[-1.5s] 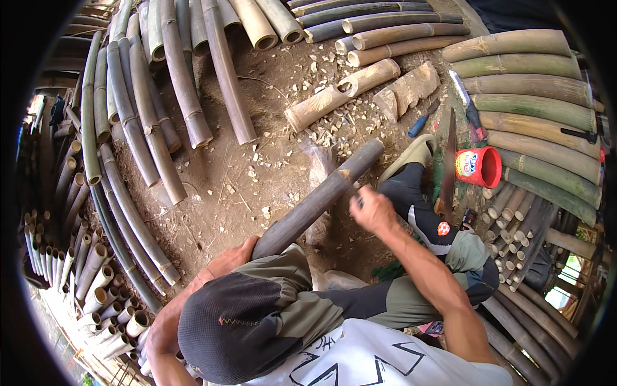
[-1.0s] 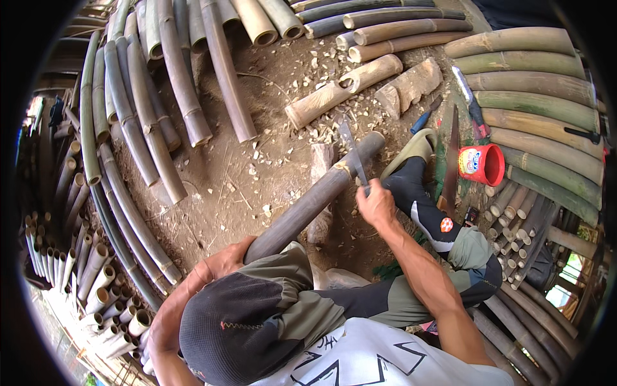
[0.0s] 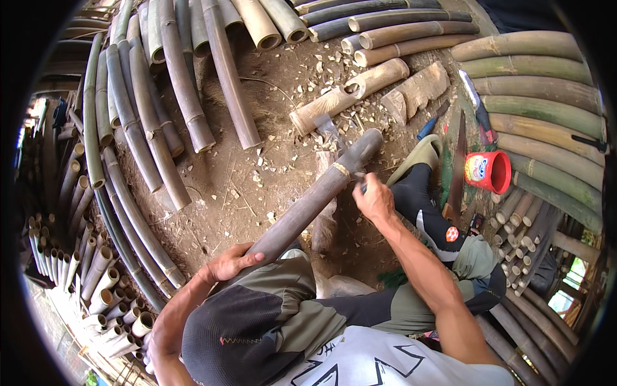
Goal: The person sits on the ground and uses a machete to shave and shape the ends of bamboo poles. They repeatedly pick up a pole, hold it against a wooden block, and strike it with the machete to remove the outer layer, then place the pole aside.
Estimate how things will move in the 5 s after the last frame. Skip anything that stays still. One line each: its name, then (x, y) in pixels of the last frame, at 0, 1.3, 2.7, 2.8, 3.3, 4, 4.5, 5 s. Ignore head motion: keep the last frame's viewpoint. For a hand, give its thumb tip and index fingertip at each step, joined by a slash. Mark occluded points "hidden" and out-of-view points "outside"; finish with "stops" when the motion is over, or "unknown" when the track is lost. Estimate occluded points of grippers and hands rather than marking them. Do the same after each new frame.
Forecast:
dark bamboo pole: (307, 207) (296, 207) (285, 200) (284, 202) (283, 202) (236, 192) (140, 188) (214, 223)
machete: (341, 150) (305, 184) (343, 133) (292, 184) (317, 151) (446, 115) (392, 156) (380, 172)
left hand: (261, 256)/(263, 254) (260, 250)/(267, 247) (249, 229)/(263, 248) (250, 229)/(264, 248) (248, 224)/(271, 244) (157, 306)/(146, 277) (237, 275)/(228, 268) (281, 234)/(293, 241)
right hand: (354, 187)/(364, 185) (343, 189)/(353, 186) (339, 175)/(348, 172) (333, 187)/(340, 182) (338, 179)/(345, 176) (430, 144)/(431, 151) (390, 181)/(391, 184) (379, 201)/(382, 201)

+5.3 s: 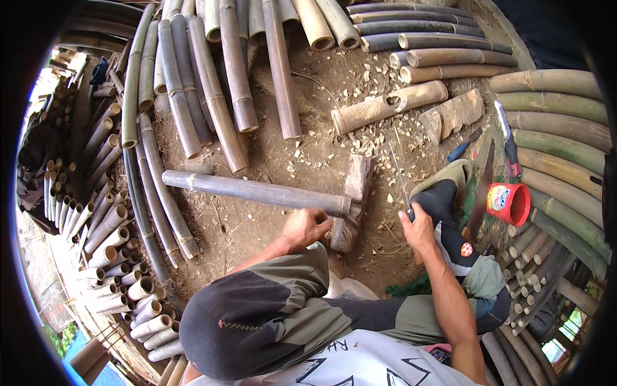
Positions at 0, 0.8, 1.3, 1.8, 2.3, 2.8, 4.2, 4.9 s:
dark bamboo pole: (256, 192) (257, 206) (261, 201) stops
machete: (403, 188) (367, 194) (343, 185) (348, 176) (347, 197) (337, 169) (353, 162) (359, 202)
left hand: (330, 220)/(323, 214) (289, 226)/(293, 207) (287, 217)/(286, 201) (287, 217)/(288, 201) (291, 213)/(291, 195) (292, 213)/(289, 195) (287, 215)/(288, 198) (289, 207)/(290, 192)
right hand: (400, 213)/(408, 208) (383, 235)/(390, 224) (365, 229)/(374, 216) (360, 225)/(368, 215) (364, 219)/(373, 211) (361, 223)/(370, 212) (364, 224)/(373, 214) (364, 219)/(373, 209)

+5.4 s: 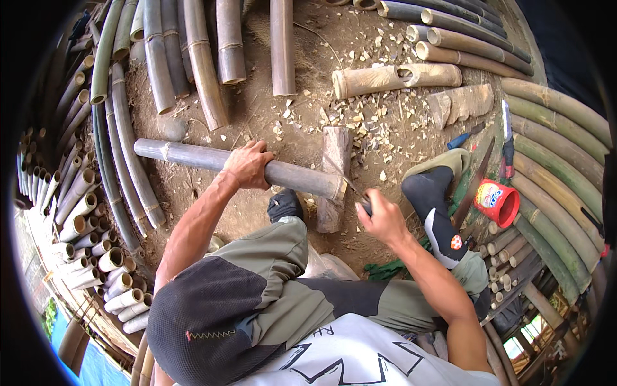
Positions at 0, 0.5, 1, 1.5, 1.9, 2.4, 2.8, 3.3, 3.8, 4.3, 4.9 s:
machete: (347, 180) (343, 167) (344, 126) (338, 143) (340, 133) (344, 173) (346, 169) (342, 156) (350, 127) (358, 170) (354, 174)
left hand: (266, 184)/(269, 159) (267, 179)/(268, 160) (265, 175)/(269, 161) (264, 182)/(266, 161) (264, 180)/(265, 165) (267, 176)/(269, 160) (268, 170)/(268, 155) (267, 185)/(270, 158) (267, 179)/(268, 163) (268, 173)/(269, 160) (189, 151)/(196, 148)
right hand: (360, 205)/(369, 196) (362, 205)/(370, 199) (360, 205)/(370, 191) (362, 206)/(373, 191) (359, 212)/(370, 199) (364, 206)/(374, 198) (365, 204)/(375, 200) (363, 204)/(374, 193) (363, 205)/(373, 191) (366, 206)/(376, 194) (330, 204)/(345, 204)

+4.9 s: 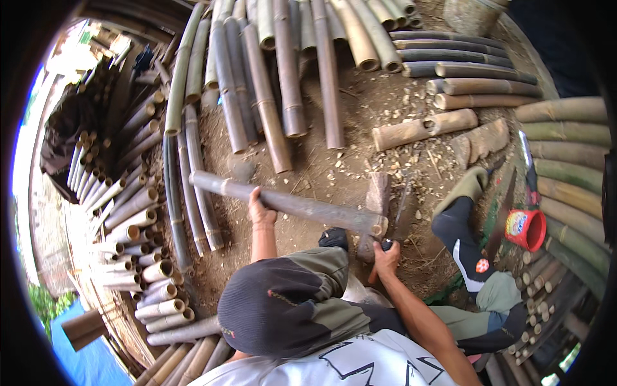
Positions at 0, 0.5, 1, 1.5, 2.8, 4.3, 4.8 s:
dark bamboo pole: (287, 204) (186, 233) (246, 217) (257, 214) (265, 213) (268, 210) (262, 213)
machete: (395, 217) (388, 185) (387, 176) (364, 186) (362, 165) (379, 145) (381, 195)
left hand: (256, 185)/(260, 185) (153, 248)/(158, 222) (231, 210)/(219, 188) (196, 214)/(172, 195) (219, 234)/(173, 189) (197, 210)/(176, 183) (194, 206)/(176, 188)
right hand: (374, 243)/(386, 244) (374, 207)/(388, 206) (393, 215)/(401, 208) (380, 221)/(388, 213) (378, 213)/(387, 207) (385, 210)/(392, 203) (381, 216)/(390, 211)

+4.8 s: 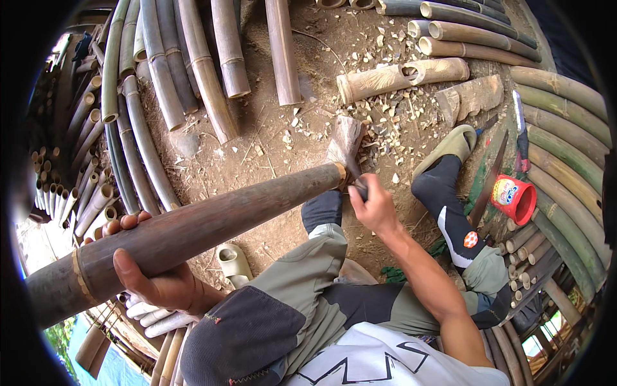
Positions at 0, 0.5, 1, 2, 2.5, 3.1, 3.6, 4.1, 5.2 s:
dark bamboo pole: (198, 229) (203, 217) (200, 223) (204, 226) (203, 220) (204, 221) (207, 229) (205, 229) (198, 223)
machete: (349, 162) (345, 114) (381, 109) (343, 152) (335, 151) (353, 104) (404, 103) (348, 165) (338, 154)
left hand: (116, 258)/(98, 231) (107, 259)/(90, 221) (108, 259)/(89, 223) (113, 285)/(93, 216) (107, 261)/(90, 219) (109, 258)/(92, 222) (129, 305)/(82, 236) (123, 295)/(85, 231) (109, 255)/(93, 220)

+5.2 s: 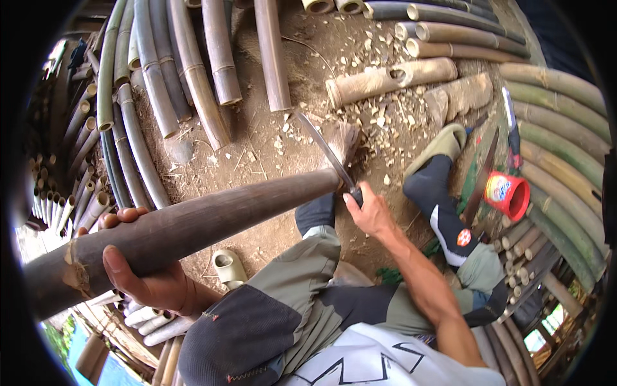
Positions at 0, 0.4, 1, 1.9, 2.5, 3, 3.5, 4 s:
machete: (330, 156) (339, 154) (353, 137) (328, 138) (387, 111) (336, 153) (391, 110) (341, 162)
left hand: (106, 255)/(91, 222) (104, 248)/(96, 217) (106, 241)/(112, 217) (98, 269)/(82, 226) (122, 307)/(68, 239) (117, 314)/(68, 234) (108, 262)/(86, 216) (106, 246)/(91, 212)
right hand: (346, 196)/(357, 188) (351, 196)/(361, 188) (346, 191)/(357, 181) (348, 192)/(358, 179) (355, 191)/(364, 177) (349, 192)/(360, 184) (355, 192)/(363, 177) (354, 192)/(363, 186)

